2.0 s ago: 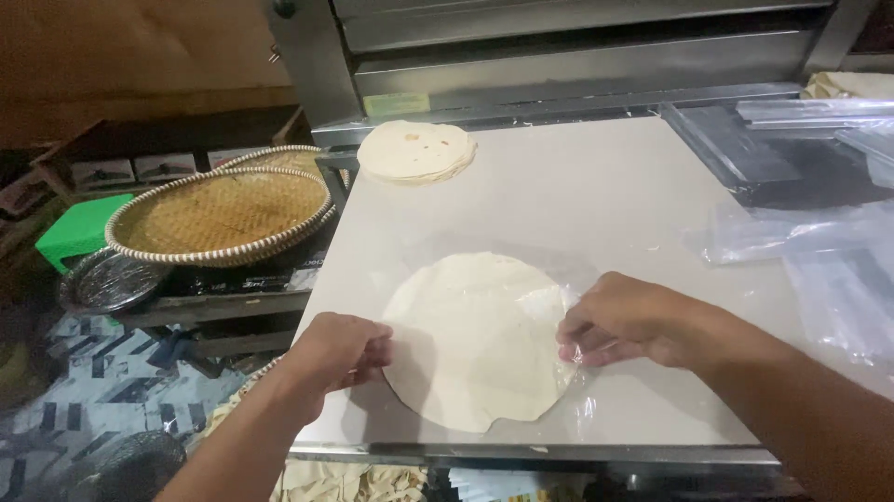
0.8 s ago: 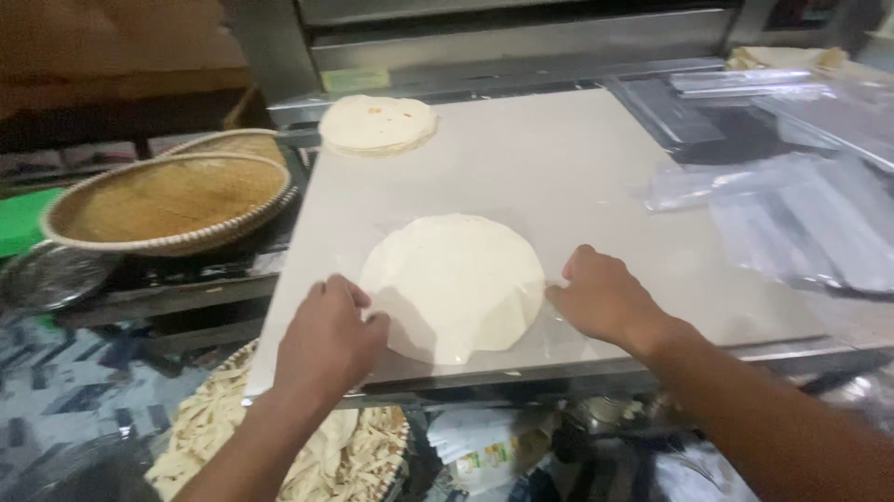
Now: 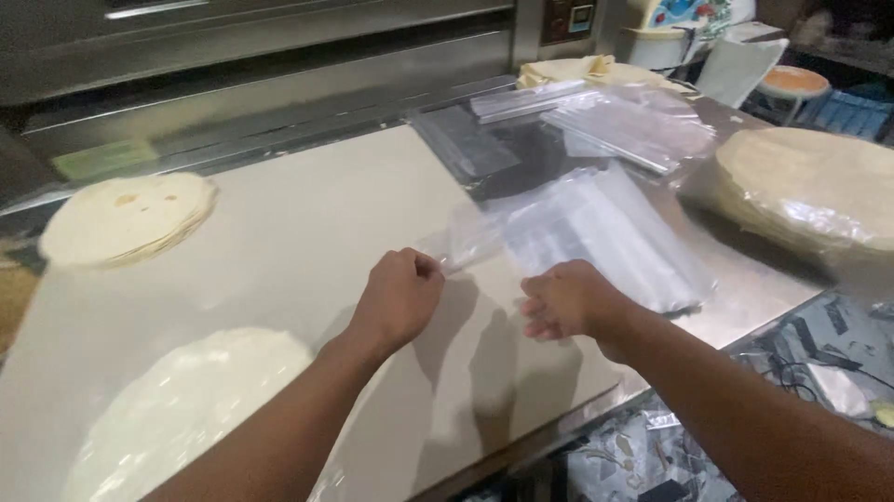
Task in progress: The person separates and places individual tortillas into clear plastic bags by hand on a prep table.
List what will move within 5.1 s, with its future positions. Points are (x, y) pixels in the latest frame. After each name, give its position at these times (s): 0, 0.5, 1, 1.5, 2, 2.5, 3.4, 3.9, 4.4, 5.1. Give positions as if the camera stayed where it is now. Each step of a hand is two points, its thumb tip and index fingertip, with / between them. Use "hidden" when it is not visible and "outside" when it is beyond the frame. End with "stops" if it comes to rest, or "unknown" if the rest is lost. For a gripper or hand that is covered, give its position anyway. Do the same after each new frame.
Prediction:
stack of tortillas: (128, 220) (128, 220) (128, 220) (134, 211) (145, 207) (152, 186) (374, 214) (371, 227) stops
single round tortilla: (126, 215) (126, 215) (126, 215) (128, 208) (138, 204) (148, 182) (379, 217) (374, 229) (382, 222) (383, 225)
clear plastic sheet: (489, 234) (527, 222) (527, 234) stops
left hand: (435, 271)/(430, 274) (516, 228)/(503, 222) (179, 261)/(183, 267) (121, 228)/(124, 242) (174, 210)/(179, 216) (213, 191)/(218, 192) (358, 246)/(368, 260) (285, 262)/(289, 270) (303, 241)/(298, 235) (317, 266)/(290, 256)
right hand: (525, 283)/(530, 302) (550, 205)/(560, 234) (344, 213)/(358, 234) (270, 239)/(288, 245) (265, 239)/(278, 239) (265, 238)/(277, 235) (406, 196)/(392, 210) (409, 240)/(455, 198) (327, 249)/(333, 251) (361, 207)/(373, 219)

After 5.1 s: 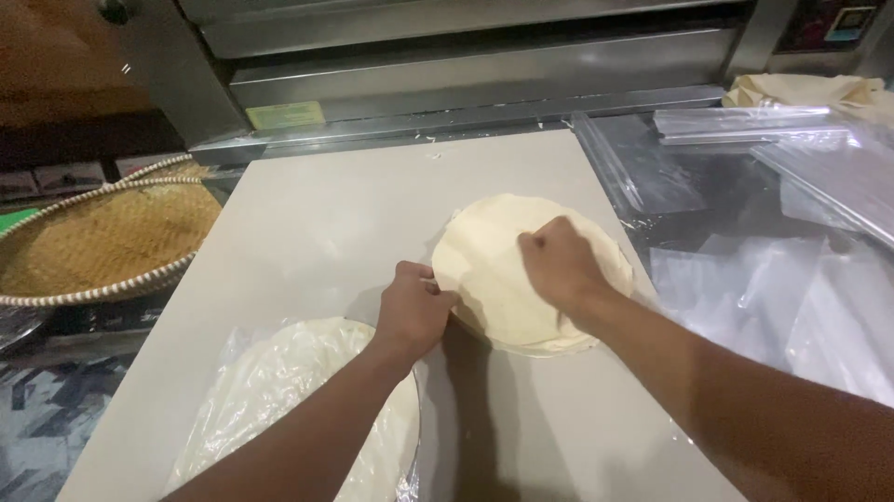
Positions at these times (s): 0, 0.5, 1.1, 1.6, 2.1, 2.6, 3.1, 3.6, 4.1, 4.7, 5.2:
single round tortilla: (531, 262) (536, 232) (622, 147) (343, 398) (310, 443) (314, 451) (292, 436) stops
clear plastic sheet: (719, 307) (719, 307) (719, 307) (719, 307) (719, 307) (719, 307) (729, 308) (653, 350) (644, 383) (605, 381) (615, 361)
left hand: (451, 297)/(426, 276) (499, 308)/(470, 254) (484, 279)/(490, 303) (210, 376)/(259, 382) (184, 449)/(199, 444) (194, 423)/(178, 415) (464, 414)/(470, 405) (636, 382)/(636, 440) (552, 415)/(578, 431) (512, 468)/(545, 480) (546, 494)/outside
right hand: (514, 245)/(524, 260) (569, 170)/(592, 161) (658, 72)/(668, 65) (442, 358)/(448, 365) (375, 467)/(394, 476) (406, 448)/(439, 456) (725, 411)/(752, 401) outside outside (549, 460)/(570, 495) (593, 432)/(593, 470)

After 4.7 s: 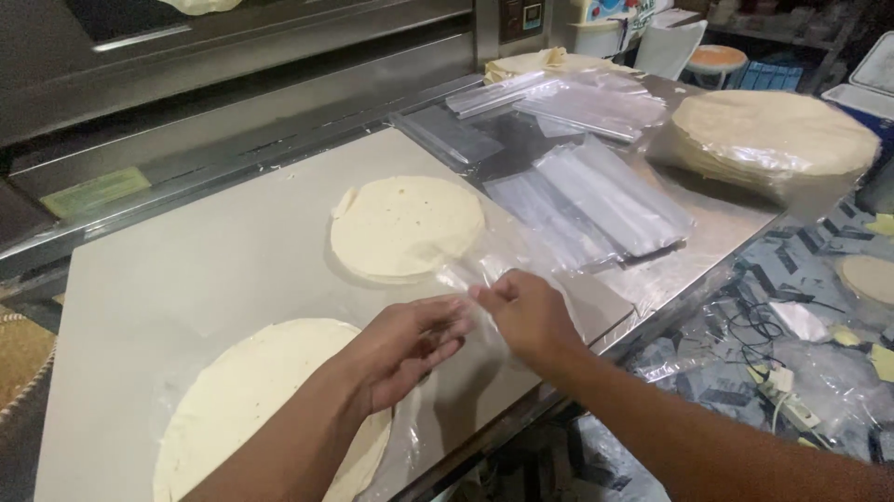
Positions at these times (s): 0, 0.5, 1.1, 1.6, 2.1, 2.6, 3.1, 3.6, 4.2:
clear plastic sheet: (489, 276) (491, 259) (470, 265) (471, 267) (480, 256) (474, 277) (475, 311) (483, 266) (449, 263)
left hand: (452, 297)/(475, 300) (478, 296)/(492, 303) (468, 301)/(465, 327) (465, 281)/(460, 325) (453, 268)/(466, 281) (429, 255)/(427, 291) (417, 228)/(425, 249) (448, 224)/(456, 274) (410, 273)/(428, 267)
right hand: (473, 294)/(494, 312) (488, 262)/(499, 289) (489, 283)/(512, 308) (473, 322)/(484, 335) (464, 288)/(479, 290) (433, 277)/(457, 289) (431, 254)/(438, 268) (470, 207)/(472, 221) (517, 219)/(533, 265)

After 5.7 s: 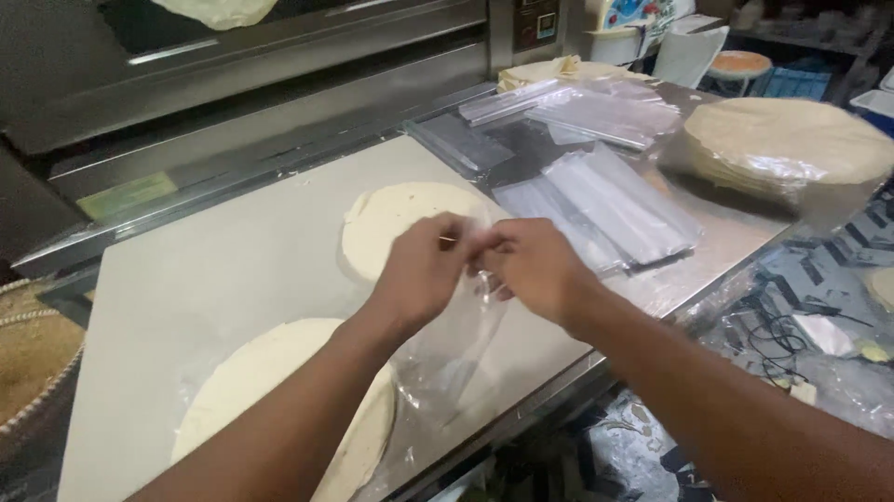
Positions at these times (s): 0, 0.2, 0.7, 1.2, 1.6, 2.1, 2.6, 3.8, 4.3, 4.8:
clear plastic sheet: (450, 328) (455, 309) (477, 224) (440, 297) (442, 301) (412, 312) (393, 325) (465, 317) (466, 325) (425, 303)
left hand: (477, 236)/(472, 247) (462, 206)/(463, 205) (427, 174)/(430, 176) (394, 289)/(409, 297) (396, 318)/(404, 326) (377, 316)/(390, 305) (373, 321)/(369, 353) (410, 279)/(428, 276) (419, 287)/(424, 308) (397, 281)/(407, 290)
right hand: (477, 250)/(473, 262) (469, 243)/(472, 257) (459, 155)/(461, 152) (441, 288)/(422, 292) (430, 296)/(427, 301) (410, 323)/(415, 317) (394, 330)/(402, 326) (444, 283)/(452, 275) (427, 293)/(436, 281) (386, 286)/(417, 275)

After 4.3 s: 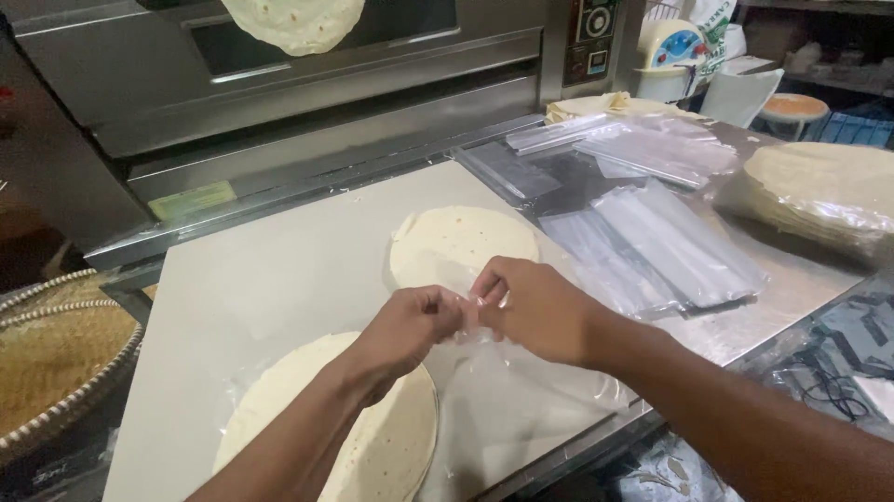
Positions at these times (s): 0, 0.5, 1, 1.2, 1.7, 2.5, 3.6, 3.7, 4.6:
clear plastic sheet: (510, 349) (472, 324) (462, 327) (443, 331) (448, 339) (451, 341) (479, 347) (481, 343) (495, 329)
left hand: (465, 307)/(468, 328) (445, 300)/(454, 309) (399, 257)/(416, 246) (382, 235)/(411, 257) (405, 259)/(407, 289) (399, 266)/(423, 272) (470, 257)/(487, 249) (481, 256)/(495, 249) (524, 227)/(531, 213)
right hand: (475, 314)/(483, 302) (438, 304)/(466, 296) (432, 268)/(443, 277) (429, 263)/(439, 270) (423, 272)/(434, 283) (447, 275)/(457, 284) (490, 266)/(501, 270) (499, 265)/(509, 269) (550, 233)/(556, 238)

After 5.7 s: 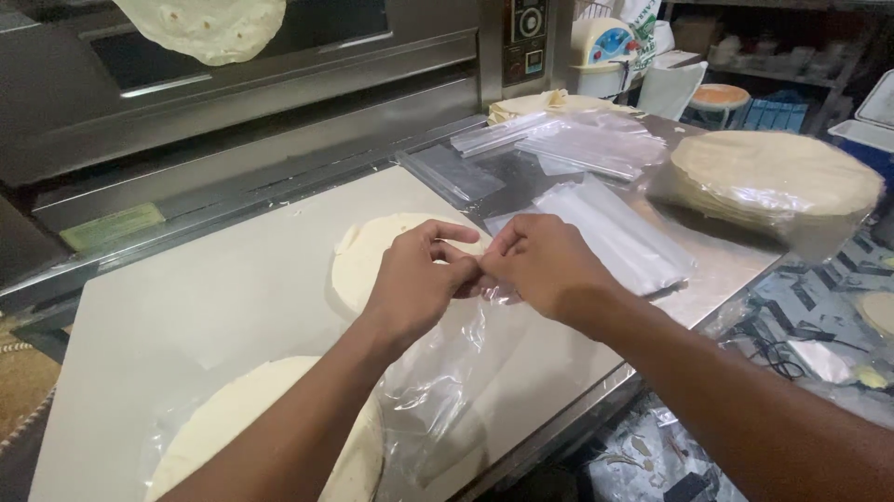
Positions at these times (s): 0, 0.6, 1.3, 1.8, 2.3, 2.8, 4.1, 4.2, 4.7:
clear plastic sheet: (440, 356) (443, 347) (457, 360) (460, 336) (417, 298) (326, 373) (349, 376) (313, 370) (241, 396)
clear plastic sheet: hidden hidden hidden (506, 316) (544, 289) (574, 299) (541, 317) stops
left hand: (472, 263)/(472, 241) (457, 255)/(455, 253) (474, 258)/(487, 270) (428, 265)/(444, 267) (324, 297)/(324, 288) (211, 350)/(223, 349) (296, 380)/(313, 404) (246, 359)/(272, 377) (162, 447)/(195, 450)
right hand: (490, 263)/(499, 265) (495, 251)/(497, 263) (492, 261)/(494, 267) (543, 259)/(546, 258) (632, 271)/(635, 269) (655, 250)/(644, 252) (416, 303)/(417, 314) (392, 292)/(390, 301) (341, 382)/(346, 382)

